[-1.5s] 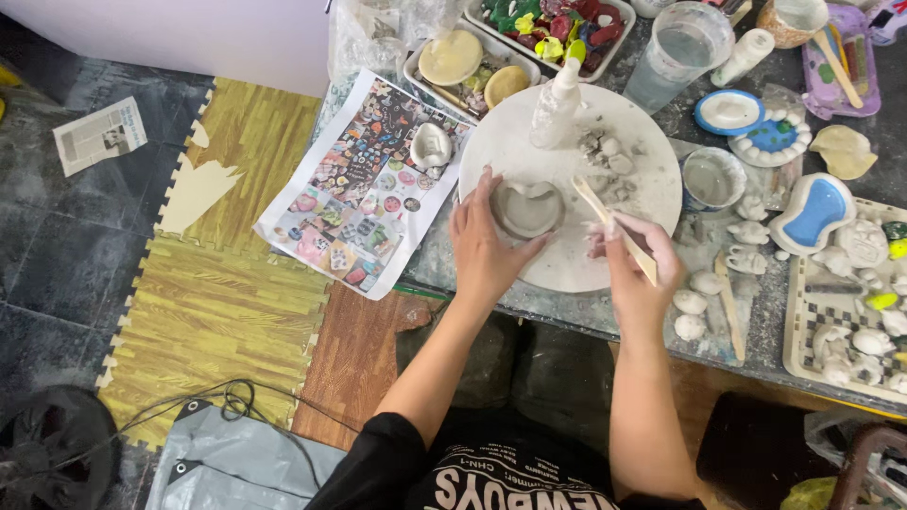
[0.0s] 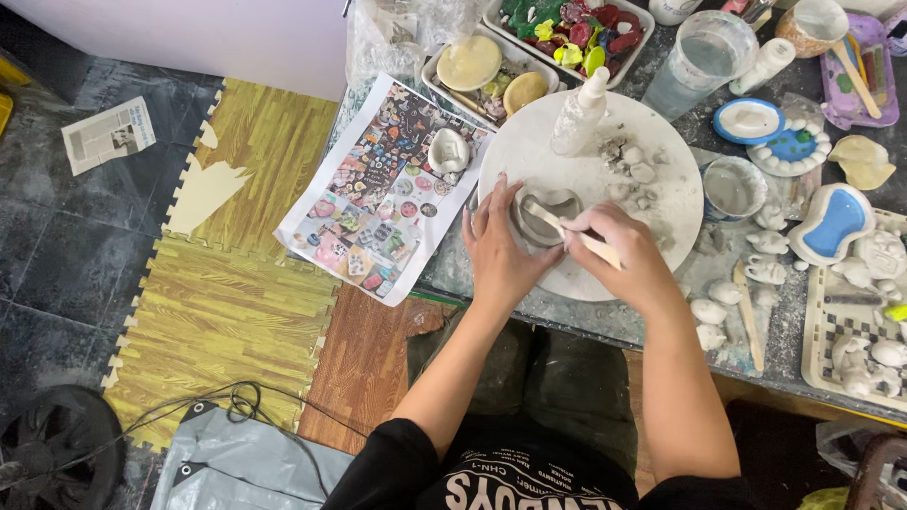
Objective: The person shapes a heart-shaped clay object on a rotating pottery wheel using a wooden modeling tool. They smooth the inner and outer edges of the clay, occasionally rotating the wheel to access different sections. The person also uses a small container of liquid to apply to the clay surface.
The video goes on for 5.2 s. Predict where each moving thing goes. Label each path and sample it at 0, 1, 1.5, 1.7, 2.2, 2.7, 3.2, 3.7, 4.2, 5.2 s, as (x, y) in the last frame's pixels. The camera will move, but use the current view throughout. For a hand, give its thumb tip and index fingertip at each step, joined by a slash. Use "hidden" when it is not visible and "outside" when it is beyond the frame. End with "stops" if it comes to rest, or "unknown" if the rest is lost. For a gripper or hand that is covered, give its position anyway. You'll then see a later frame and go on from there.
wooden modeling tool: (572, 232) (588, 239) (691, 248) (667, 263) (636, 278) (641, 262) (646, 247) (668, 240) (633, 257) (603, 283)
heart-shaped grey clay dish: (546, 217) (546, 217) (570, 234) (583, 238) stops
left hand: (566, 252)/(499, 174) (568, 253)/(500, 176) (577, 275)/(507, 201) (587, 279)/(551, 202) (589, 276)/(558, 203) (590, 275)/(556, 196) (584, 273)/(551, 191) (587, 276)/(550, 192) (586, 277)/(541, 187) (582, 273)/(526, 183)
right hand: (571, 243)/(573, 231) (582, 248)/(582, 236) (676, 242)/(681, 243) (654, 254)/(657, 258) (616, 264)/(629, 274) (634, 265)/(638, 263) (644, 254)/(643, 246) (653, 241)/(655, 236) (631, 252)/(641, 267) (594, 276)/(601, 281)

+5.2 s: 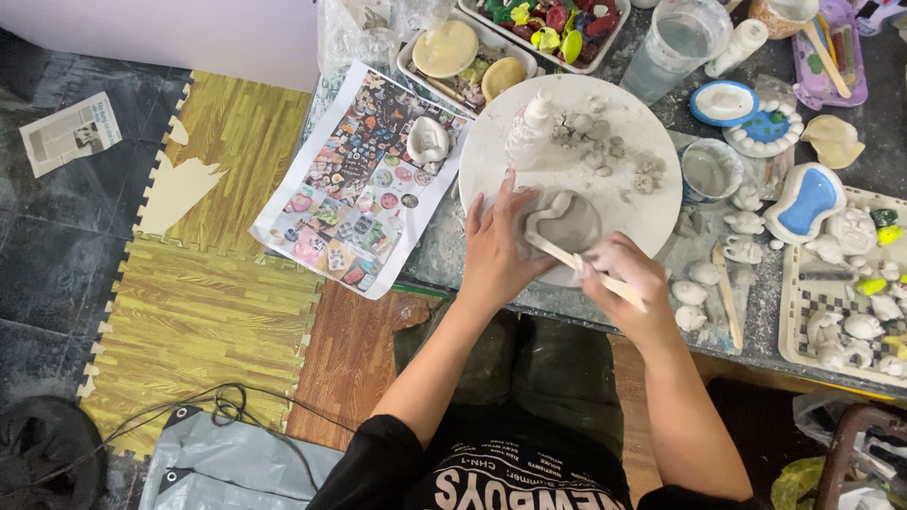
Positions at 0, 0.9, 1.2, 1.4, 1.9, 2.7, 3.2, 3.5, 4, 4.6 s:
wooden modeling tool: (585, 271) (624, 272) (653, 277) (648, 260) (636, 269) (625, 225) (637, 267) (613, 286) (679, 258) (590, 276)
heart-shaped grey clay dish: (563, 224) (558, 220) (553, 220) (550, 220) (548, 218) (547, 220) (546, 217) (545, 214) (560, 225) (570, 228)
left hand: (565, 261)/(506, 172) (557, 264)/(520, 168) (551, 267)/(532, 170) (550, 269)/(535, 169) (546, 268)/(535, 167) (560, 262)/(518, 164) (561, 259)/(518, 161) (554, 261)/(521, 168) (547, 274)/(517, 188) (524, 262)/(509, 198)
right hand: (576, 264)/(584, 269) (624, 275)/(626, 273) (654, 279)/(662, 275) (645, 263)/(649, 262) (636, 263)/(637, 264) (623, 220)/(620, 227) (642, 256)/(629, 268) (615, 281)/(609, 293) (677, 261)/(679, 255) (582, 265)/(592, 275)

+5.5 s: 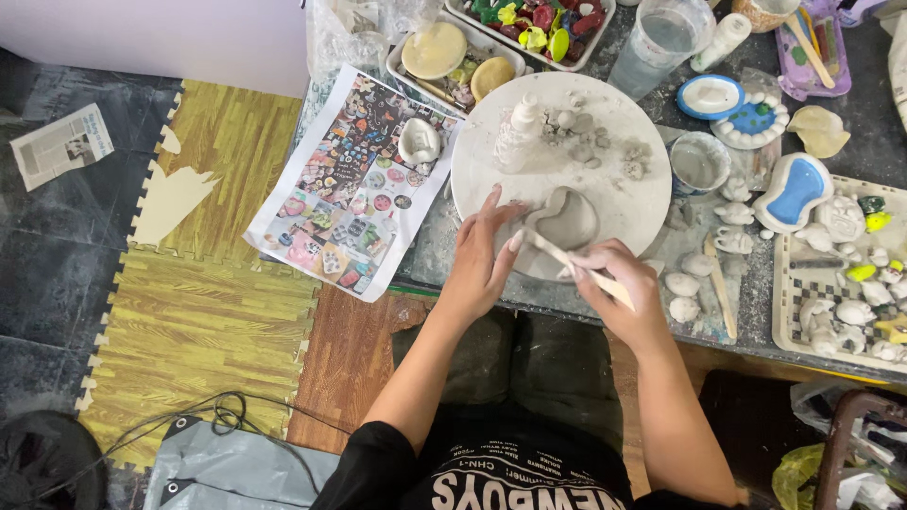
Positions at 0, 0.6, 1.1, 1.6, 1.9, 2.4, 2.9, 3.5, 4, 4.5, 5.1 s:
wooden modeling tool: (580, 268) (601, 287) (602, 295) (606, 286) (670, 261) (608, 213) (636, 280) (610, 244) (596, 252) (653, 243) (599, 222)
heart-shaped grey clay dish: (561, 221) (556, 223) (556, 222) (551, 222) (537, 220) (529, 216) (529, 215) (544, 222) (555, 225) (552, 225) (542, 219)
left hand: (515, 241)/(496, 187) (507, 231)/(496, 180) (513, 233)/(500, 182) (501, 223)/(493, 180) (487, 206)/(486, 166) (545, 254)/(491, 177) (538, 255)/(491, 172) (558, 259)/(546, 175) (570, 261)/(544, 180) (565, 261)/(539, 174) (547, 260)/(540, 163)
right hand: (577, 274)/(575, 265) (594, 294)/(595, 289) (589, 304)/(593, 297) (605, 296)/(603, 291) (669, 264)/(675, 256) (609, 207)/(596, 215) (643, 267)/(629, 279) (608, 232)/(613, 246) (589, 248)/(604, 265) (659, 233)/(659, 242) (603, 234)/(594, 222)

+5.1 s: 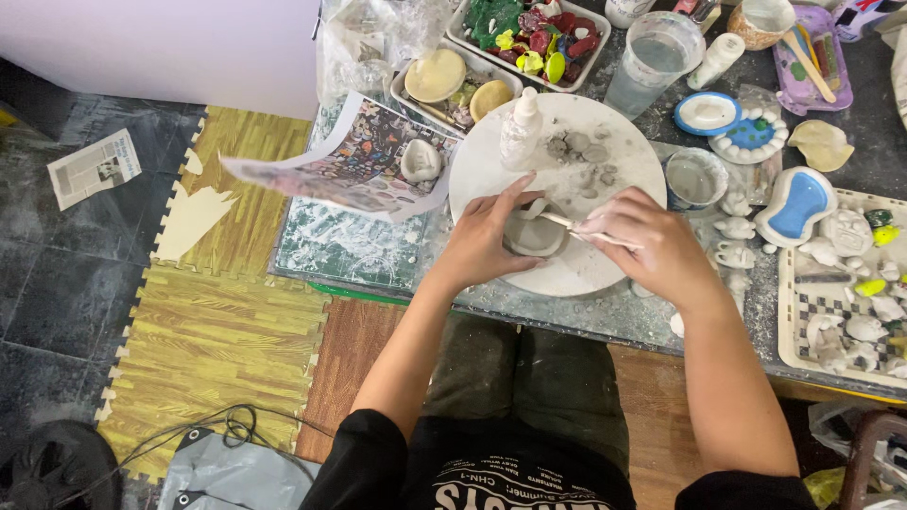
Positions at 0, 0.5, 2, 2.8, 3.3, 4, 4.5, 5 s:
wooden modeling tool: (588, 231) (587, 236) (592, 226) (601, 225) (606, 245) (600, 257) (558, 252) (551, 253)
left hand: (541, 268)/(531, 174) (537, 270)/(533, 172) (547, 269)/(533, 175) (562, 269)/(552, 180) (559, 268)/(564, 174) (534, 268)/(489, 197) (540, 266)/(491, 204) (538, 270)/(495, 207)
right hand: (592, 242)/(583, 230) (588, 245)/(575, 235) (588, 237)/(579, 223) (589, 225)/(605, 224) (592, 241)/(621, 251) (605, 247)/(595, 251) (558, 237)/(561, 252) (548, 244)/(550, 250)

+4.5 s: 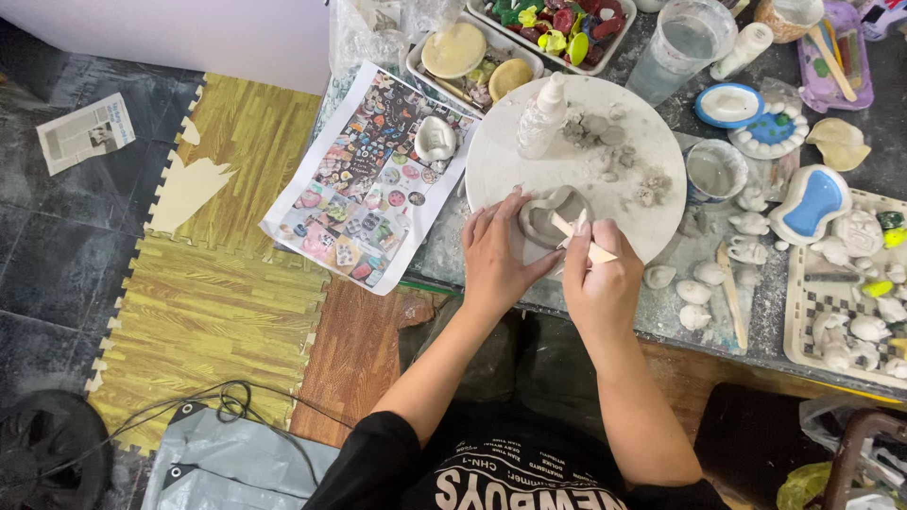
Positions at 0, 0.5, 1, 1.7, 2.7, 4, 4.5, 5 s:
wooden modeling tool: (582, 241) (573, 241) (585, 240) (632, 236) (613, 247) (635, 232) (633, 274) (629, 233)
left hand: (559, 255)/(514, 189) (556, 259)/(517, 192) (565, 259)/(518, 193) (560, 264)/(519, 171) (551, 262)/(500, 189) (564, 261)/(542, 221) (559, 278)/(562, 267) (476, 185)/(491, 172)
right hand: (583, 226)/(585, 241) (571, 232)/(572, 239) (576, 244)/(571, 234) (625, 240)/(626, 231) (602, 240)/(610, 241) (658, 227)/(635, 236) (653, 279)/(628, 274) (628, 235)/(619, 220)

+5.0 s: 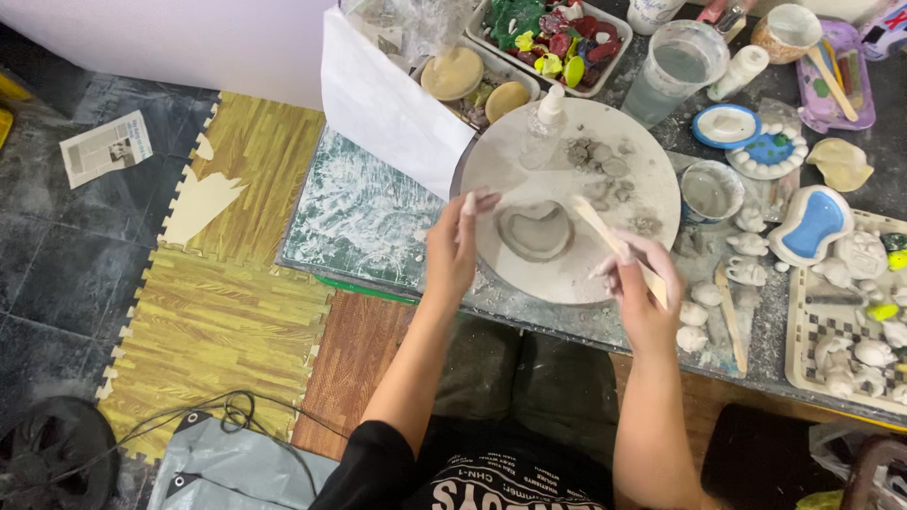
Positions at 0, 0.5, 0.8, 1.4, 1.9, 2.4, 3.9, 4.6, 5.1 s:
wooden modeling tool: (621, 249) (599, 234) (595, 235) (629, 250) (619, 288) (647, 263) (632, 256) (678, 321) (665, 303)
left hand: (470, 201)/(485, 188) (497, 202)/(503, 176) (502, 201)/(508, 174) (519, 194)/(522, 163) (521, 196)/(533, 170) (482, 210)/(491, 184) (489, 219)/(480, 176) (528, 267)/(488, 180) (510, 242)/(503, 197)
right hand: (620, 251)/(611, 236) (599, 232)/(597, 239) (599, 231)/(600, 240) (628, 229)/(617, 247) (628, 273)/(613, 288) (650, 253)/(641, 260) (627, 264)/(620, 260) (699, 276)/(664, 274) (652, 315)/(643, 264)

